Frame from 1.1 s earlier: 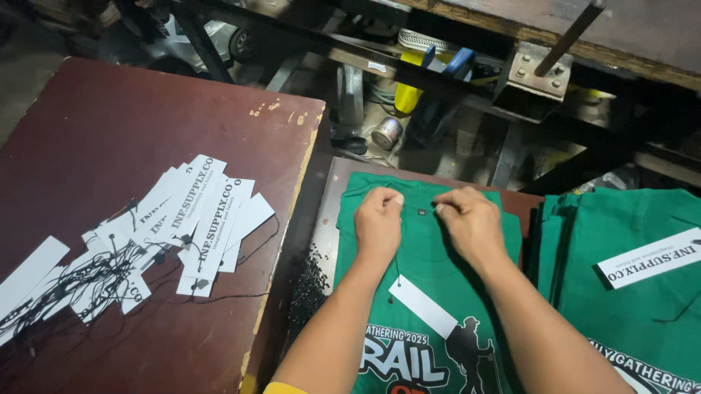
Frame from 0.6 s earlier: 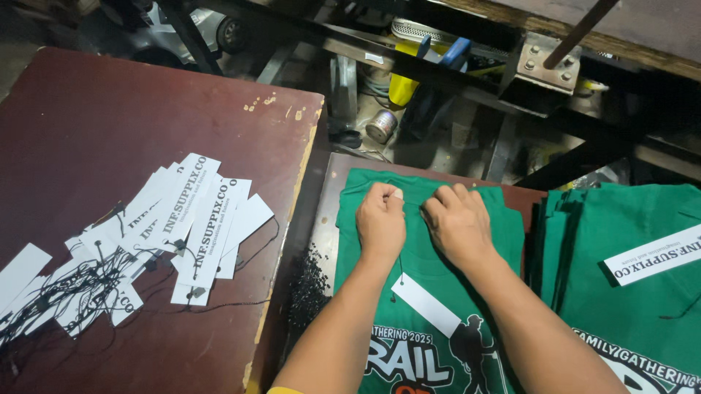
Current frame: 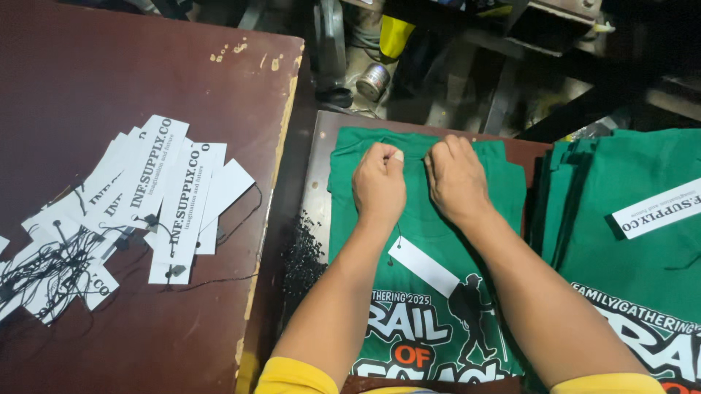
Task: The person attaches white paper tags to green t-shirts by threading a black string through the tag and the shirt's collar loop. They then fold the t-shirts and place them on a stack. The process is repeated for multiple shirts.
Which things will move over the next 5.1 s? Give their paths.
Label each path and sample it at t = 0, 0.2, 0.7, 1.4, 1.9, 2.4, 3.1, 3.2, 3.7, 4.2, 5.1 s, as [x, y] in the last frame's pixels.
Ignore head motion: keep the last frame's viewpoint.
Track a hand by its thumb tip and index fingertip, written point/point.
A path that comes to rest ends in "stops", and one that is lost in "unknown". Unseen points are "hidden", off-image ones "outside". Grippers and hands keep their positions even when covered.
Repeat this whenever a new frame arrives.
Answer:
left hand: [398, 156]/[396, 157] [399, 156]/[397, 158] [399, 156]/[398, 158] [399, 157]/[399, 158] [408, 162]/[407, 162] [404, 161]/[405, 163] [403, 162]/[400, 165] [402, 162]/[401, 165] [410, 165]/[408, 165] [414, 167]/[411, 173] [405, 160]/[405, 162]
right hand: [426, 155]/[436, 162] [429, 157]/[438, 162] [427, 158]/[435, 161] [422, 162]/[429, 166] stops

